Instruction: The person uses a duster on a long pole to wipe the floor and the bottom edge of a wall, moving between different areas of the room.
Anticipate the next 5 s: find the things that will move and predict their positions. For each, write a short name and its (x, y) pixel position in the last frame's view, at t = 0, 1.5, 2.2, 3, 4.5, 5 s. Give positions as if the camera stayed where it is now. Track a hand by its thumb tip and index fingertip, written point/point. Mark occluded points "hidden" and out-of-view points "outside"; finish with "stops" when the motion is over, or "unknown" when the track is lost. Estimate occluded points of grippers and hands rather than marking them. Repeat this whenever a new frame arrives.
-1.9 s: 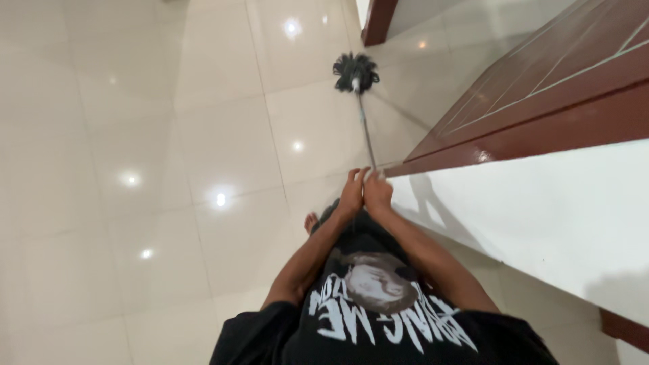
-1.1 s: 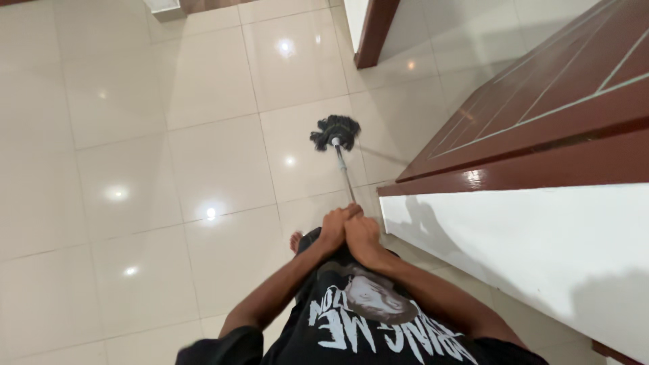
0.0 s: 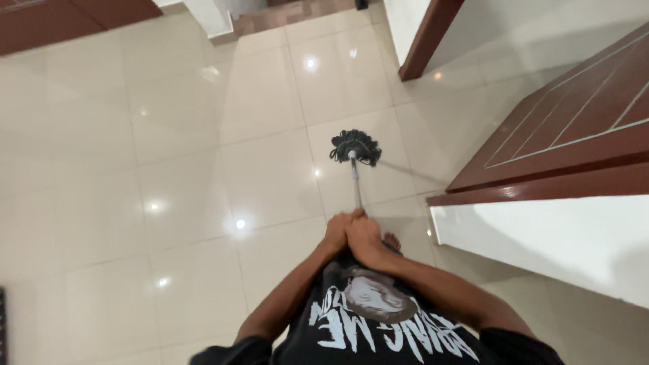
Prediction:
black string mop with metal pole: (353, 156) (306, 133) (270, 160) (228, 144) (188, 190) (180, 194)
left hand: (362, 221)/(364, 211) (341, 202)/(341, 199) (300, 228)/(301, 222) (248, 212)/(250, 208) (215, 255)/(219, 240) (203, 263)/(213, 255)
right hand: (354, 234)/(355, 233) (341, 216)/(340, 215) (304, 235)/(304, 233) (251, 222)/(252, 218) (229, 262)/(230, 255) (215, 274)/(216, 263)

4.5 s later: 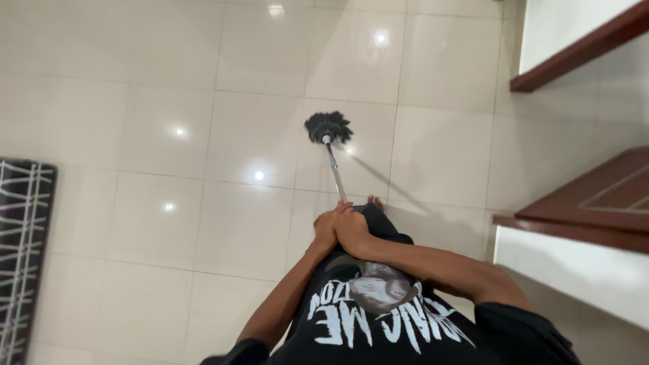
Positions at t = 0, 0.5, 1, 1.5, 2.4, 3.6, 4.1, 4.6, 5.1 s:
black string mop with metal pole: (327, 140) (314, 142) (320, 141) (332, 128) (365, 146) (400, 161) (410, 159) (415, 131) (420, 128)
left hand: (344, 214)/(349, 200) (322, 217)/(329, 212) (324, 214)/(331, 211) (330, 207)/(339, 202) (374, 213)/(377, 198) (405, 223)/(407, 206) (409, 232)/(409, 213) (408, 210)/(411, 194) (410, 206)/(414, 189)
right hand: (341, 224)/(341, 217) (323, 230)/(326, 220) (325, 228)/(328, 217) (329, 219)/(334, 205) (357, 220)/(366, 229) (406, 231)/(415, 240) (410, 237)/(418, 247) (408, 212)/(415, 224) (411, 207)/(419, 217)

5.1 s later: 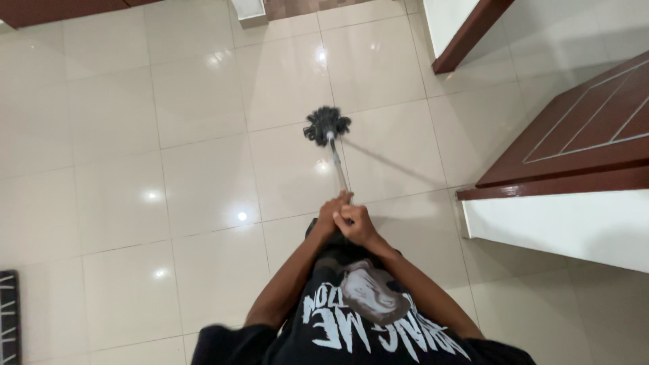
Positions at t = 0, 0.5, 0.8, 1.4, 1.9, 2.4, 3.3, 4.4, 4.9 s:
black string mop with metal pole: (331, 136) (333, 127) (348, 158) (377, 160) (383, 154) (379, 129) (372, 117) (362, 118) (355, 125)
left hand: (350, 210)/(350, 192) (352, 207)/(352, 188) (361, 230)/(360, 211) (405, 232)/(402, 213) (415, 231)/(413, 212) (408, 194)/(405, 182) (392, 188)/(390, 173) (384, 191)/(379, 174) (375, 196)/(372, 180)
right hand: (336, 213)/(347, 221) (333, 211)/(345, 218) (348, 238)/(360, 244) (404, 242)/(417, 247) (423, 239)/(430, 244) (405, 201)/(416, 203) (387, 193)/(391, 198) (374, 199)/(383, 203) (368, 201)/(374, 206)

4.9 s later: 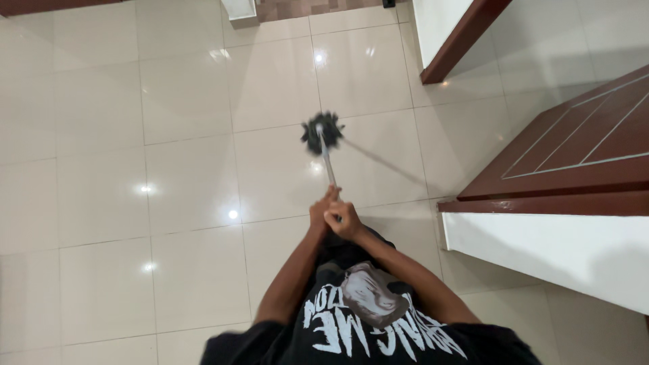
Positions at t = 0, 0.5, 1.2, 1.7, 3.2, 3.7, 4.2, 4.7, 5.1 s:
black string mop with metal pole: (320, 135) (309, 153) (301, 126) (314, 127) (408, 138) (434, 133) (462, 135) (485, 137) (504, 120)
left hand: (340, 206)/(338, 189) (342, 210)/(340, 197) (339, 198)/(335, 183) (343, 201)/(338, 186) (423, 206)/(421, 192) (436, 209)/(436, 192) (453, 209)/(455, 191) (461, 218)/(468, 203) (472, 209)/(482, 191)
right hand: (326, 213)/(333, 218) (333, 214)/(337, 219) (325, 209)/(331, 212) (327, 215)/(333, 218) (434, 219)/(438, 222) (452, 217)/(456, 221) (470, 215)/(472, 220) (477, 215)/(483, 223) (480, 211)/(487, 209)

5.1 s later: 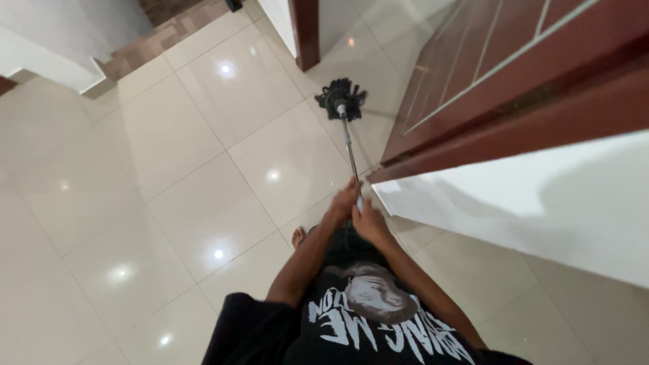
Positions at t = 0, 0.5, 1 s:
black string mop with metal pole: (343, 111) (327, 136) (325, 205)
left hand: (361, 199)/(363, 179) (328, 233)/(325, 216) (315, 275)/(321, 274)
right hand: (351, 211)/(360, 204) (338, 223)/(341, 228) (355, 310)/(358, 311)

